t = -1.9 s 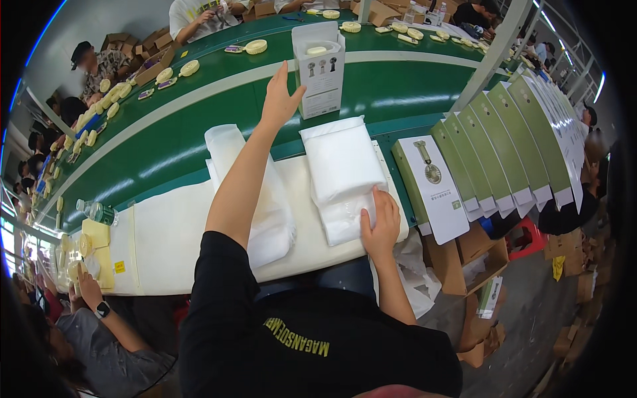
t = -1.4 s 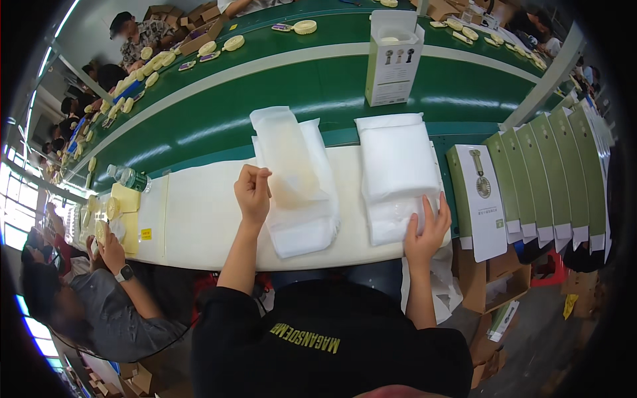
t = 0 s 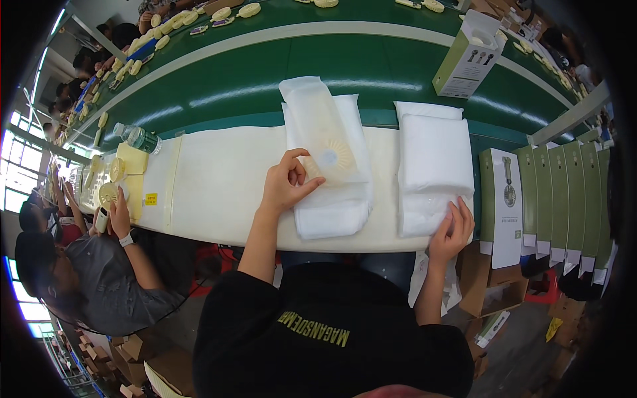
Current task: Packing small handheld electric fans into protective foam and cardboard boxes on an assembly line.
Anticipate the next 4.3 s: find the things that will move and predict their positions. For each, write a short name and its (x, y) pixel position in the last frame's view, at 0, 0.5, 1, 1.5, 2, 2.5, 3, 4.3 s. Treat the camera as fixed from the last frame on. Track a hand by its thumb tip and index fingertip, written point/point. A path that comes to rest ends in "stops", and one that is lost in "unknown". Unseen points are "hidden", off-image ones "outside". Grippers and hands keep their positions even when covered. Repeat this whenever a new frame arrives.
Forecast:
cream handheld fan: (105, 203) (105, 203) (105, 203) (301, 168) (431, 241) (406, 257) (349, 263) (473, 287)
white foam sleeve: hidden hidden hidden hidden (326, 198) (328, 206) (324, 208) (468, 283)
left hand: (322, 181)/(307, 155) (319, 180)/(306, 156) (220, 171)/(209, 154) (304, 208)/(298, 189) (337, 225)/(335, 216) (329, 208)/(326, 211) (318, 189)/(320, 184) (483, 228)/(506, 227)
right hand: (451, 215)/(451, 203) (450, 215)/(451, 203) (451, 215)/(452, 203) (403, 236)/(425, 209) (444, 219)/(412, 213) (422, 241)/(388, 234) (353, 238)/(366, 199) (493, 274)/(492, 262)

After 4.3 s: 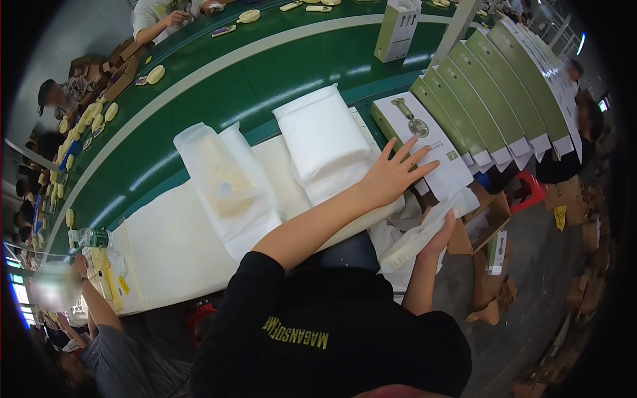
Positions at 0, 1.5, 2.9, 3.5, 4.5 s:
green and white fan box: (423, 141) (283, 46) stops
left hand: (407, 176)/(428, 162) (273, 97)/(252, 70) (237, 207)/(216, 181) (234, 205)/(218, 181) (243, 213)/(220, 179)
right hand: (448, 210)/(443, 200) (368, 164)/(371, 155) (382, 162)/(383, 156) (383, 162)/(384, 156) unknown

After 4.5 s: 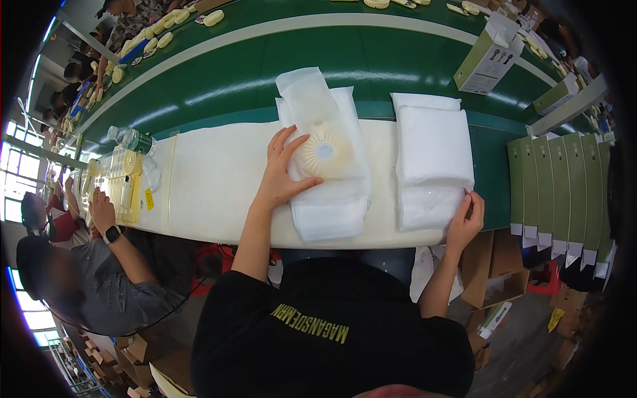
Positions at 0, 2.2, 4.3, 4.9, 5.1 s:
cream fan wrapped in a foam sleeve: (317, 127) (317, 126) (315, 119) (313, 115) (312, 113)
left hand: (317, 182)/(307, 137) (325, 174)/(319, 144) (313, 168)/(310, 169) unknown

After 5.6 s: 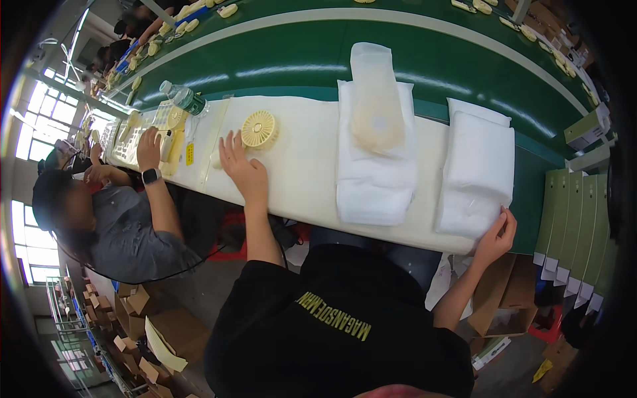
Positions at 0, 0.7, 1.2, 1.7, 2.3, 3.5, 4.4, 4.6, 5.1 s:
cream handheld fan: (249, 137) (335, 147) (474, 219) (434, 201) (429, 196) (397, 222) (425, 208) (437, 211) (431, 186)
white foam sleeve: hidden hidden (373, 183) (362, 184) (362, 191) (384, 173) (401, 186) (412, 173) (409, 186)
left hand: (248, 156)/(241, 133) (322, 184)/(339, 166) (375, 226)/(382, 210) (359, 202)/(363, 194) (356, 196)/(356, 194) (363, 175)/(370, 175) (393, 242)/(393, 233) (396, 249)/(394, 209) (384, 239)/(387, 219)
right hand: (503, 215)/(503, 209) (426, 235)/(449, 207) (444, 230)/(458, 203) (407, 223)/(454, 188) (401, 222)/(439, 183) (380, 251)/(388, 203) (402, 227)/(433, 194) (412, 224)/(433, 193) (417, 253)/(435, 252)

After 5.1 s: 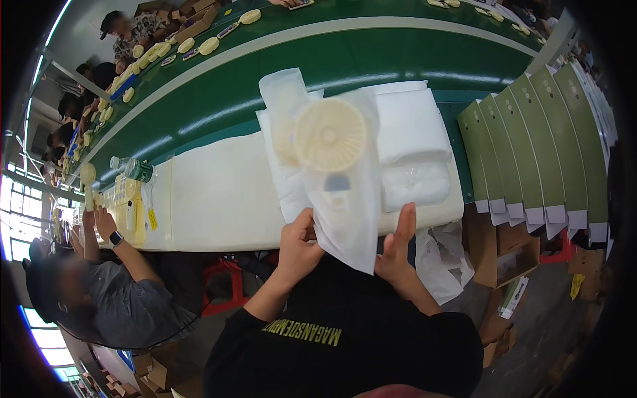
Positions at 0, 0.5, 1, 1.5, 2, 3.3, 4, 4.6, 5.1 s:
green and white fan box: (592, 147) (592, 147) hidden (417, 27) (348, 33) (436, 36) stops
cream handheld fan: (334, 164) (435, 276) (521, 305) (415, 34) hidden hidden hidden hidden hidden
cream handheld fan: hidden hidden hidden hidden hidden (175, 206) (222, 161) (361, 187) (338, 232)
white foam sleeve: (338, 179) (443, 273) (525, 307) (434, 40) (343, 7) hidden hidden hidden hidden
white foam sleeve: hidden hidden hidden hidden hidden hidden hidden (304, 193) (305, 207)
right hand: (373, 235)/(383, 225) (436, 270)/(450, 236) (564, 338)/(585, 290) (472, 113)/(499, 72) (429, 177)/(447, 154) (437, 181)/(451, 158) (425, 203)/(433, 184) (396, 180)/(369, 172) (373, 238)/(344, 212)

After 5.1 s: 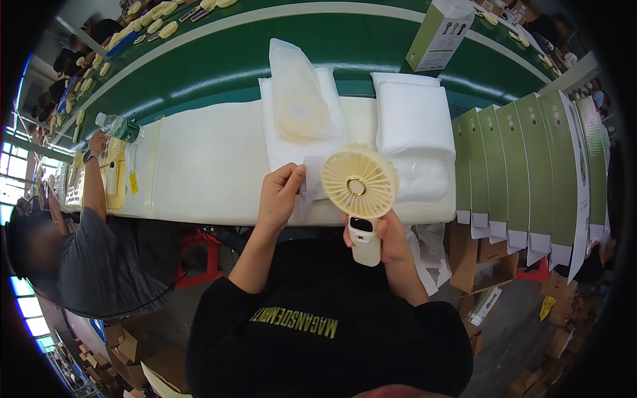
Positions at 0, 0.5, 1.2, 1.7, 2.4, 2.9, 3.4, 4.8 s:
green and white fan box: (565, 179) (565, 179) (565, 179) (570, 177) (422, 9) (408, 8) stops
cream handheld fan: (361, 207) (331, 176) (429, 189) (463, 257) outside hidden hidden hidden
white foam sleeve: (311, 181) (315, 160) (418, 197) (442, 252) outside outside hidden hidden
left hand: (306, 173)/(307, 184) (300, 180)/(294, 181) (391, 249)/(387, 231) (549, 211)/(576, 216) (387, 29)/outside (352, 37)/(343, 10) (279, 132)/(279, 123) (294, 144)/(279, 112)
right hand: (384, 219)/(354, 190) (342, 205)/(347, 162) (400, 215)/(434, 216) (466, 239)/(458, 219) (467, 89)/(499, 65) (415, 174)/(428, 151) (423, 172)/(432, 150) (432, 176)/(435, 158)

